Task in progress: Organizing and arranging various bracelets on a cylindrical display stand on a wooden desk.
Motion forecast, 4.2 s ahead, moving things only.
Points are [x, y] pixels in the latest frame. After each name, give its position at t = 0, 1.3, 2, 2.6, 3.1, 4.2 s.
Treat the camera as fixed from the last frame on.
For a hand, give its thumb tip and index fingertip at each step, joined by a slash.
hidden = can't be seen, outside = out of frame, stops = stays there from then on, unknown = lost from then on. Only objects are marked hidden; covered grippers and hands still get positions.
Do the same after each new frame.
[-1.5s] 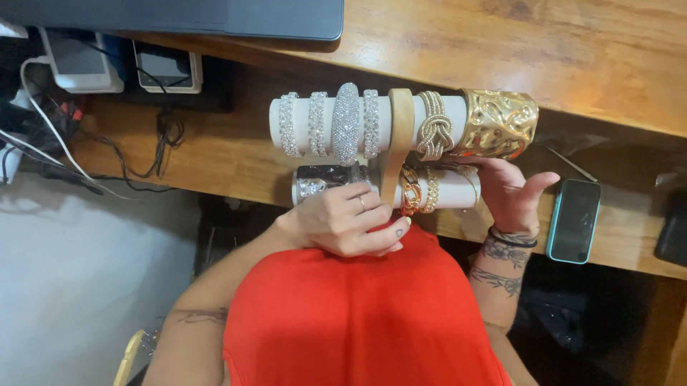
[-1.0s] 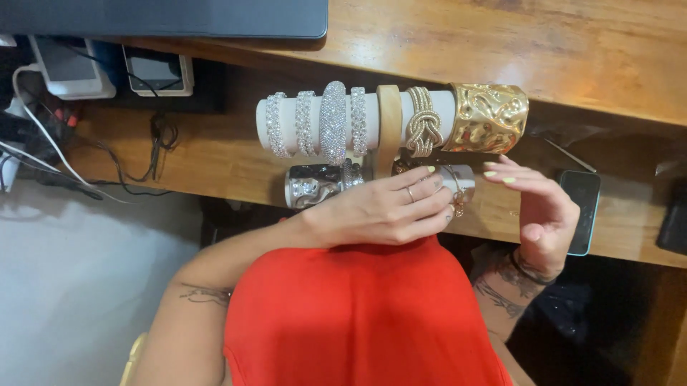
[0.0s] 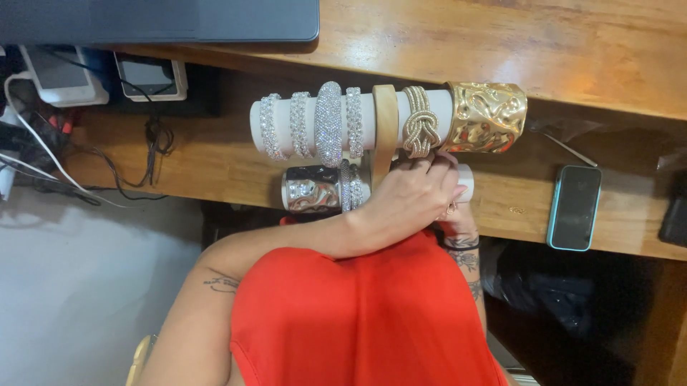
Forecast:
thin gold bow bracelet: [451, 204] [444, 191] [446, 190] [447, 189] [443, 192] hidden
left hand: [454, 193]/[443, 181] [395, 214]/[410, 191] [394, 201]/[414, 181] [410, 193]/[434, 164] [364, 216]/[368, 196] [343, 193]/[346, 167]
right hand: [432, 232]/[458, 150] [442, 216]/[504, 161] [409, 207]/[424, 165] [411, 213]/[446, 153] [410, 214]/[436, 159] [380, 208]/[386, 155]

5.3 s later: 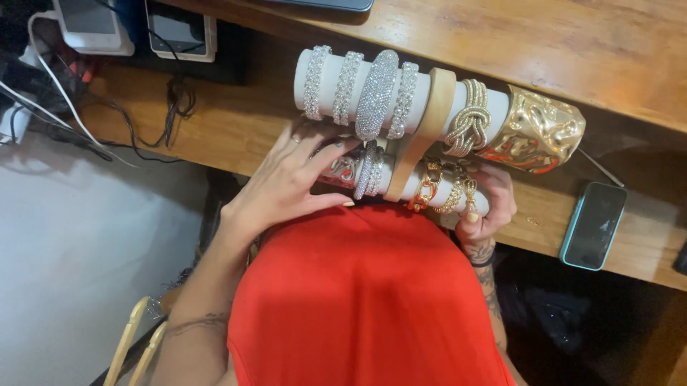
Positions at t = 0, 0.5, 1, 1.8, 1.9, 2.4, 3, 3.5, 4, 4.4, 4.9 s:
left hand: [351, 202]/[355, 145] [356, 201]/[376, 151] [355, 200]/[375, 151] [355, 203]/[372, 154] [358, 197]/[373, 151] [365, 197]/[376, 146] [366, 198]/[372, 151] [380, 202]/[375, 156] [379, 205]/[373, 155] [358, 200]/[362, 149] [337, 192]/[346, 140]
right hand: [467, 220]/[474, 177] [483, 217]/[475, 177] [486, 222]/[475, 184] [479, 222]/[472, 185] [481, 221]/[472, 186] [479, 222]/[472, 185] [487, 218]/[473, 180] [490, 216]/[476, 180] stops

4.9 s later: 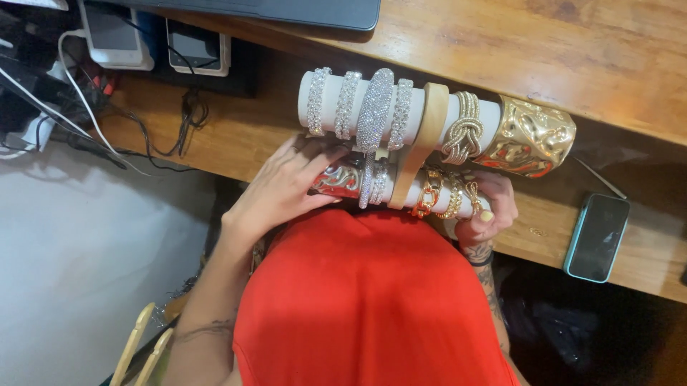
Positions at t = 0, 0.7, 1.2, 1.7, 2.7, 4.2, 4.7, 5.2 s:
thin gold bow bracelet: [472, 196] [472, 196] [472, 196] [472, 196] [467, 202] [492, 208] [501, 207] [495, 209]
left hand: [340, 199]/[349, 150] [349, 204]/[358, 162] [354, 202]/[358, 161] [354, 206]/[360, 156] [311, 170]/[316, 142] [300, 167]/[315, 143] stops
right hand: [489, 223]/[474, 190] [487, 223]/[474, 192] [484, 219]/[473, 193] [487, 222]/[475, 185] [446, 225]/[461, 181] [467, 229]/[489, 181] [472, 226]/[496, 183] [463, 226]/[491, 181]

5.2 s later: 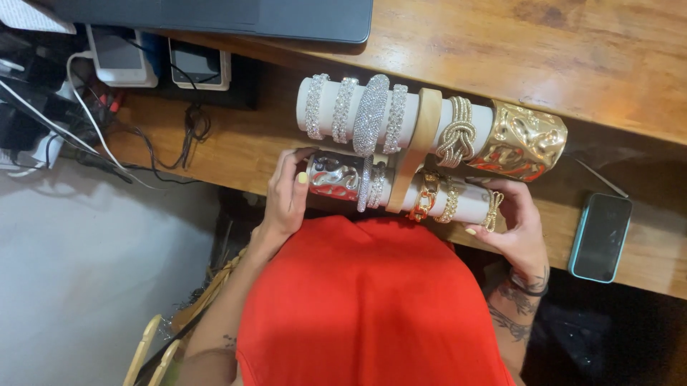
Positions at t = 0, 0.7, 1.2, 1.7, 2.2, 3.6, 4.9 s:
thin gold bow bracelet: [493, 210] [475, 210] [471, 211] [466, 215] [476, 216] [475, 210] hidden
right hand: [464, 229]/[490, 182] [443, 231]/[470, 185] [443, 232]/[467, 189] [441, 227]/[461, 188] [454, 225]/[471, 190] [457, 232]/[473, 181] [427, 221]/[440, 170]

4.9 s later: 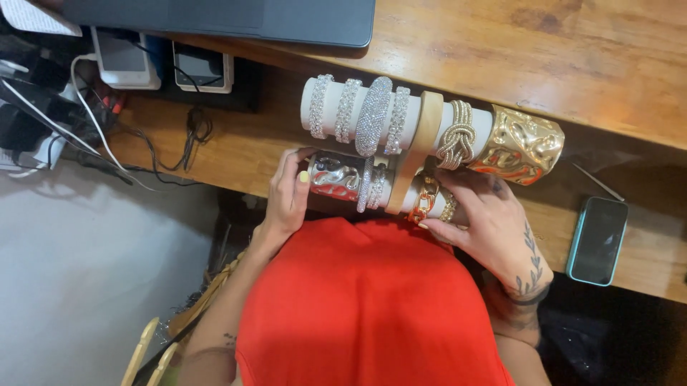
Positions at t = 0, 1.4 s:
right hand: [427, 221]/[440, 171] [416, 224]/[425, 181]

